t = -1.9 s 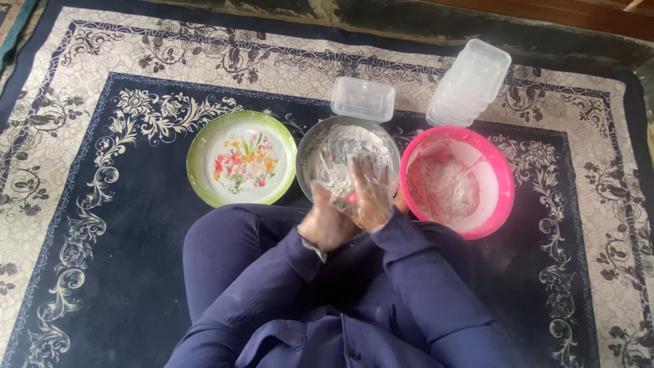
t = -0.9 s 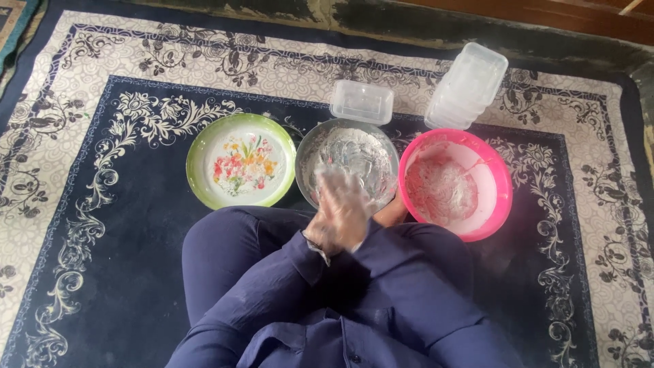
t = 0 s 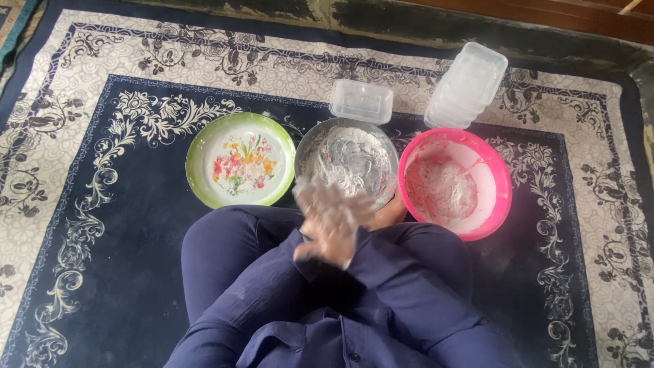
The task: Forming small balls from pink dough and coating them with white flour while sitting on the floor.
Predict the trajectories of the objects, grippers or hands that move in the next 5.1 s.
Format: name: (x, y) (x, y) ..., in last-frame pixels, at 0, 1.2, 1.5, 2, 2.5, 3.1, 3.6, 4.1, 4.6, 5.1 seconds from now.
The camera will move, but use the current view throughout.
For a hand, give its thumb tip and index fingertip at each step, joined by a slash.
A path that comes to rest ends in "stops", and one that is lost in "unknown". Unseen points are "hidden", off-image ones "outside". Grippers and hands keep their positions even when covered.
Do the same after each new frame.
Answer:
pink dough ball: hidden (338, 200) (345, 195) (357, 187) (342, 186) (345, 189) (337, 187) (357, 166) (351, 187) (345, 183)
left hand: (302, 233)/(324, 179) (277, 170)/(339, 164) (302, 218)/(322, 179) (328, 177)/(342, 173) (337, 188)/(338, 183) (338, 183)/(338, 186) (330, 183)/(332, 181) (314, 175)/(320, 176) (302, 173)/(308, 172) (306, 171)/(310, 168)
right hand: (295, 243)/(303, 185) (323, 225)/(336, 171) (311, 227)/(321, 174) (348, 199)/(347, 168) (353, 197)/(357, 157) (342, 197)/(342, 180) (355, 179)/(351, 163) (351, 177)/(350, 161) (351, 191)/(349, 190) (350, 178)/(353, 168)

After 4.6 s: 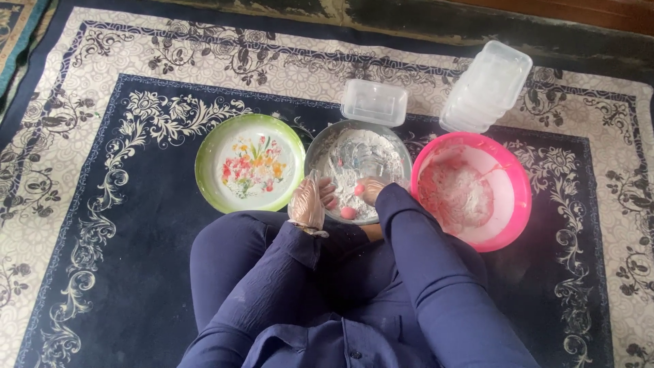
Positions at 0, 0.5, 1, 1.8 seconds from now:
right hand: (359, 194)/(357, 192) (358, 181)/(361, 171) (360, 197)/(357, 198) (353, 187)/(361, 189)

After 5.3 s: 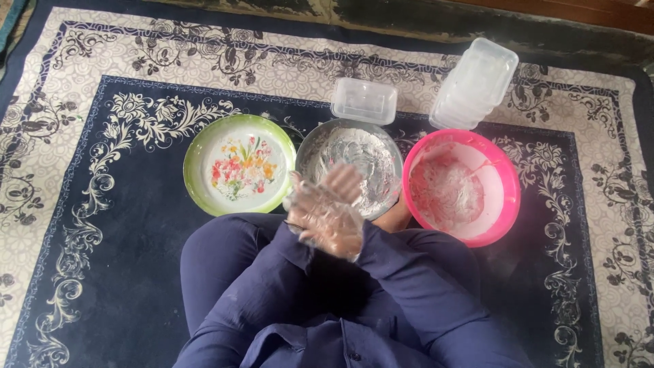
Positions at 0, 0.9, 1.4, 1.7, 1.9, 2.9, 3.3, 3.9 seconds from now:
left hand: (288, 212)/(339, 164) (298, 177)/(351, 185) (295, 199)/(321, 180) (343, 192)/(360, 192) (288, 201)/(317, 174) (326, 183)/(364, 178) (289, 177)/(338, 172) (288, 173)/(338, 169)
right hand: (316, 208)/(314, 176) (320, 204)/(324, 165) (338, 170)/(333, 167) (312, 200)/(320, 168) (297, 239)/(294, 196) (318, 203)/(321, 169) (315, 221)/(313, 179) (320, 213)/(312, 190)

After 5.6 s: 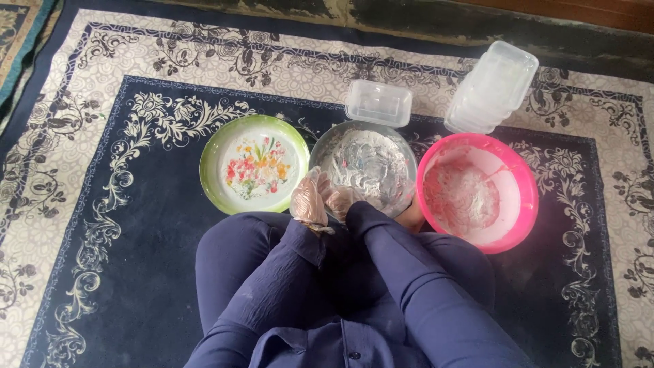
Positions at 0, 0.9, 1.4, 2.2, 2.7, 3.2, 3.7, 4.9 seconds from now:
left hand: (314, 171)/(316, 168) (316, 170)/(313, 166) (319, 172)/(316, 167) (323, 174)/(321, 170) (323, 175)/(320, 170) (330, 177)/(328, 172) (337, 180)/(336, 176) (341, 183)/(341, 179)
right hand: (337, 192)/(332, 190) (355, 211)/(353, 203) (348, 206)/(351, 204) (343, 207)/(342, 208) (410, 170)/(414, 159) (436, 206)/(449, 182) (455, 215)/(452, 211) (444, 197)/(446, 192)

